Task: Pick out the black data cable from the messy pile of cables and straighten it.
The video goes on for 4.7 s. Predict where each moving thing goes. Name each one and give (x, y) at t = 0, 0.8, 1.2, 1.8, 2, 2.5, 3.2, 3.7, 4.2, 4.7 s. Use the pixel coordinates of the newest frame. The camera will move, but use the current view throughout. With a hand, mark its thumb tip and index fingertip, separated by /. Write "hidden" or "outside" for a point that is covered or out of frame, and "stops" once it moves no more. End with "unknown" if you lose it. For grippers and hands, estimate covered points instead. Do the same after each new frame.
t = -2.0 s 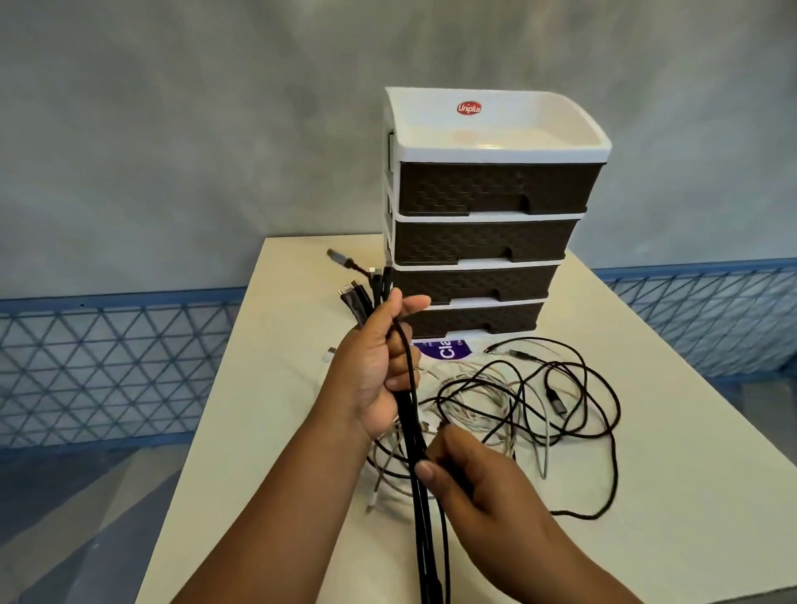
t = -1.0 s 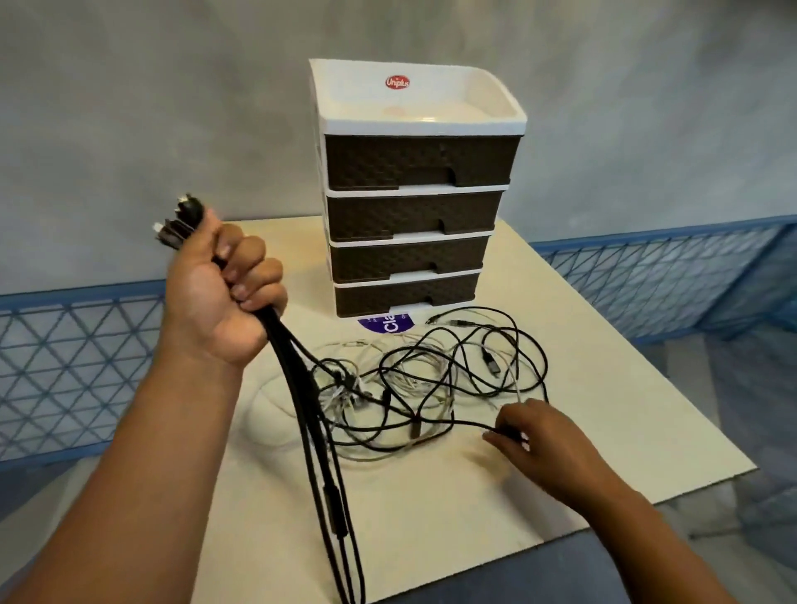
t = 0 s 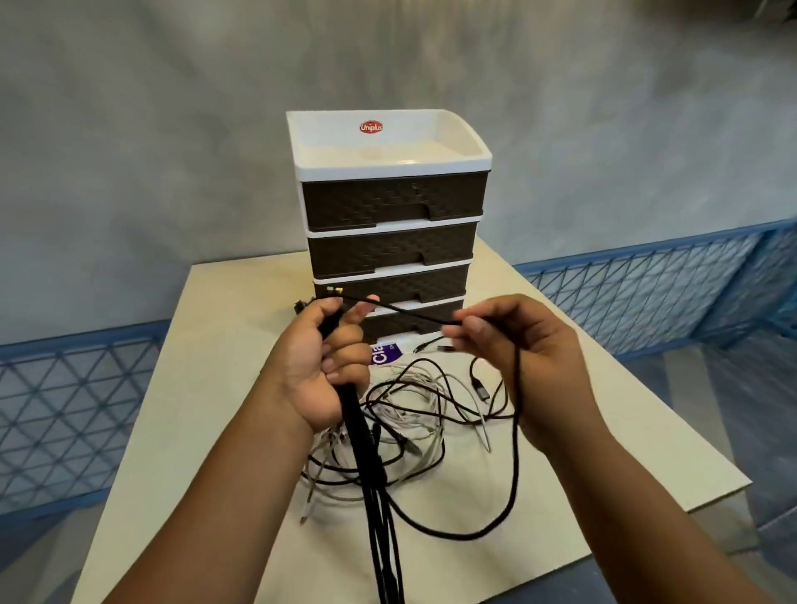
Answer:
bundle of black cables: (357, 430) (434, 565) outside outside outside outside outside (313, 522) (274, 480) (293, 462)
black data cable: (514, 473) (527, 552) outside outside outside hidden hidden hidden hidden hidden
black USB cable with pale blue plug: (405, 467) (405, 467) (405, 467) (405, 467) (405, 467) (405, 467) (405, 467) (405, 467) (308, 362) (280, 449)
left hand: (347, 298)/(374, 304) (537, 387)/(516, 470) (649, 511)/(656, 556) (684, 438)/(734, 590) (764, 463)/outside outside (393, 432)/(472, 415) (223, 373)/(266, 368) (239, 349)/(255, 365) (261, 321)/(306, 333)
right hand: (462, 329)/(461, 322) (461, 391)/(436, 365) (633, 364)/(621, 360) outside outside outside outside (381, 505)/(361, 498) (362, 339)/(355, 358) (305, 467)/(306, 483)

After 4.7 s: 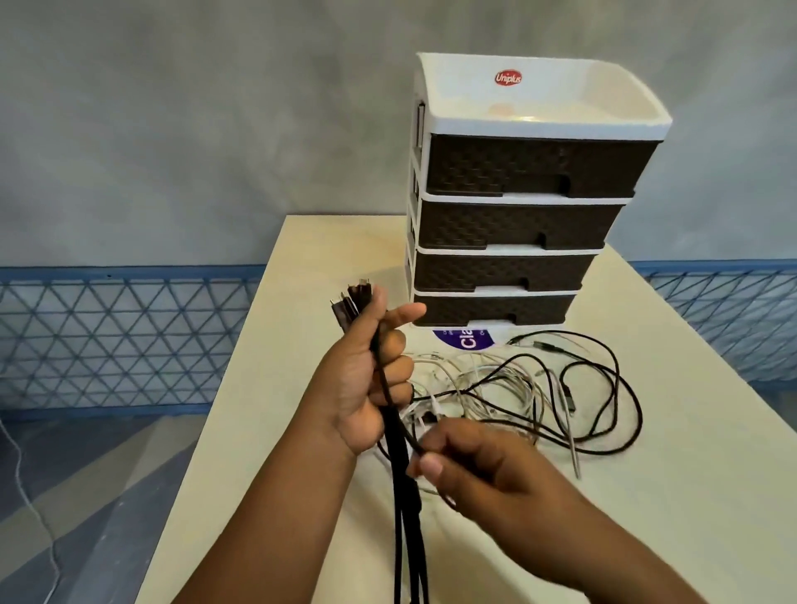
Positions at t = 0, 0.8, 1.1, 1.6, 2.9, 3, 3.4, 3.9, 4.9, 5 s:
bundle of black cables: (396, 448) (453, 497) (464, 487) (431, 457) (567, 510) (563, 512) (579, 540) outside outside outside
black USB cable with pale blue plug: (417, 451) (463, 528) (518, 535) (489, 512) (624, 215) (553, 362) (509, 457) (567, 415) outside outside
left hand: (379, 287)/(423, 309) (488, 309)/(540, 351) (475, 288)/(498, 366) (399, 273)/(407, 330) (644, 318)/(656, 367) (610, 296)/(628, 346) (569, 257)/(629, 306) (642, 360)/(710, 405) outside outside
right hand: (420, 464)/(416, 480) (530, 256)/(511, 267) (482, 306)/(473, 311) (527, 462)/(501, 430) (774, 114)/(761, 131) (691, 239)/(673, 227) (542, 519)/(539, 508) (640, 489)/(658, 505) outside outside

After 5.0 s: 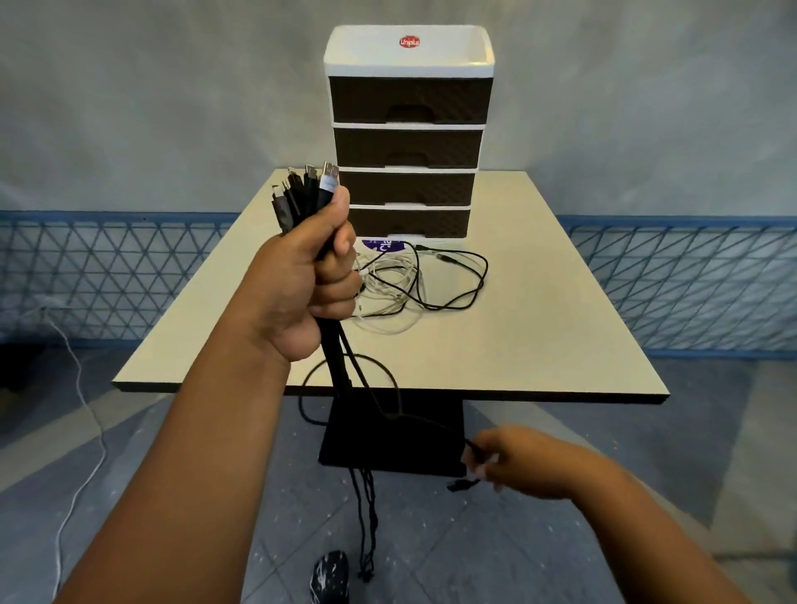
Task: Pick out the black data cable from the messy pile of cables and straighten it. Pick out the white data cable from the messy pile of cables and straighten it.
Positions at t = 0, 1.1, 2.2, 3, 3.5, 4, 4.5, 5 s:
bundle of black cables: (334, 355) (408, 322) (431, 318) (539, 288) (522, 283) (514, 251) (505, 259) (469, 259)
black data cable: (455, 299) (455, 299) (455, 299) (479, 267) (487, 278) (447, 258) (406, 229) (345, 141)
left hand: (346, 194)/(338, 248) (467, 244)/(459, 269) (408, 255)/(416, 261) (481, 262)/(476, 267) (493, 280)/(480, 289) (370, 279)/(374, 276) (359, 174)/(357, 173) (339, 35)/(341, 31)
right hand: (481, 469)/(465, 471) (381, 351)/(375, 352) (443, 239)/(435, 266) (542, 223)/(537, 242) (529, 211)/(520, 239) (537, 161)/(535, 197) (548, 153)/(536, 194) (510, 157)/(496, 196)

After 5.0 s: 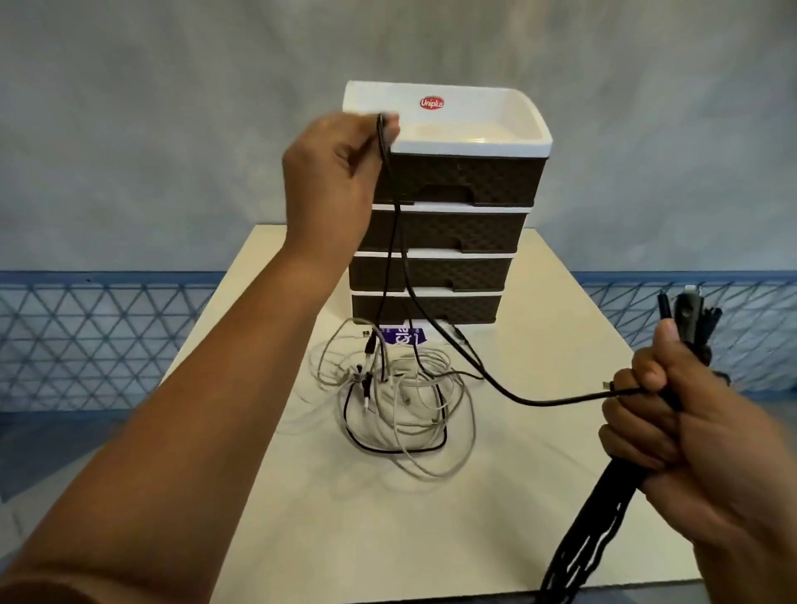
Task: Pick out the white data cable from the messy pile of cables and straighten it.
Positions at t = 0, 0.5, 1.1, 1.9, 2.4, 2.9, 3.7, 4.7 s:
bundle of black cables: (620, 479) (646, 498) outside outside hidden hidden hidden outside
black data cable: (408, 280) (447, 219) outside hidden hidden hidden hidden hidden
left hand: (389, 120)/(388, 112) (383, 72)/(398, 77) (508, 431)/(530, 438) outside outside outside unknown
right hand: (668, 318)/(659, 384) (714, 328)/(702, 403) outside outside outside unknown

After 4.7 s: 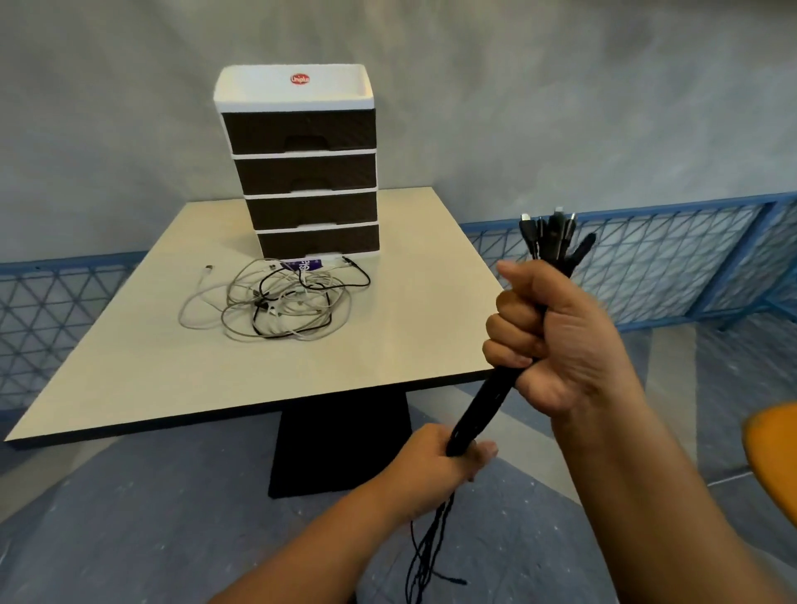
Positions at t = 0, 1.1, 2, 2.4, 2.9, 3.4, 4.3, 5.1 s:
bundle of black cables: (488, 399) (365, 298) (354, 284) (340, 268) (319, 267) (339, 256) (335, 266) (297, 259)
thin black USB cable: (318, 289) (291, 235) (219, 130) (210, 140) (193, 132) (213, 179) (193, 99) (128, 119)
left hand: (500, 438)/(477, 472) (347, 274)/(353, 274) (336, 232)/(340, 242) (334, 250)/(341, 260) (313, 188)/(325, 195) (331, 292)/(330, 303) (260, 83)/(261, 108) (252, 151)/(259, 125)
right hand: (498, 267)/(549, 300) (371, 223)/(395, 241) (377, 203)/(354, 229) (352, 204)/(341, 220) (304, 220)/(309, 239) (354, 194)/(343, 212) (361, 184)/(345, 201) (287, 197)/(294, 201)

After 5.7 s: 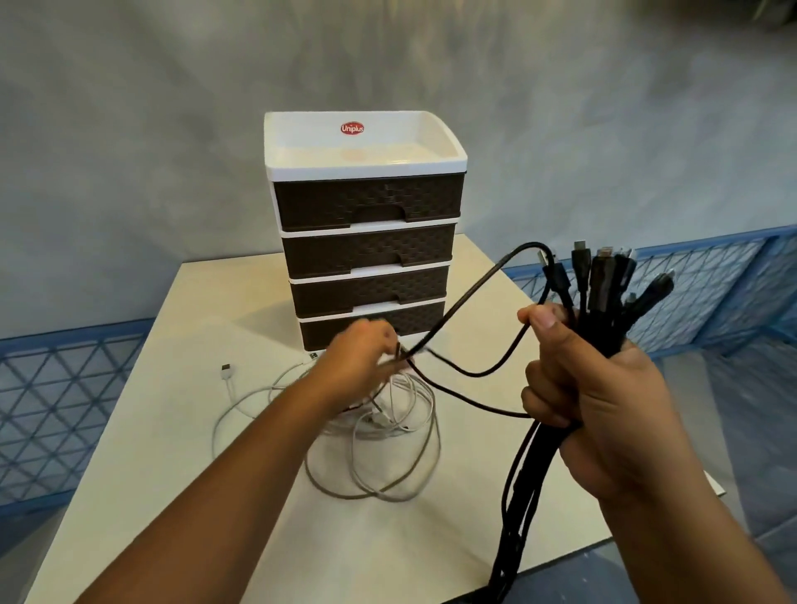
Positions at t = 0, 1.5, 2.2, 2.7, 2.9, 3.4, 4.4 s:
bundle of black cables: (542, 455) outside outside outside outside outside outside
thin black USB cable: (430, 336) outside outside hidden hidden hidden hidden
left hand: (413, 360)/(408, 358) outside outside outside outside outside outside
right hand: (542, 320)/(525, 313) outside outside outside outside outside outside

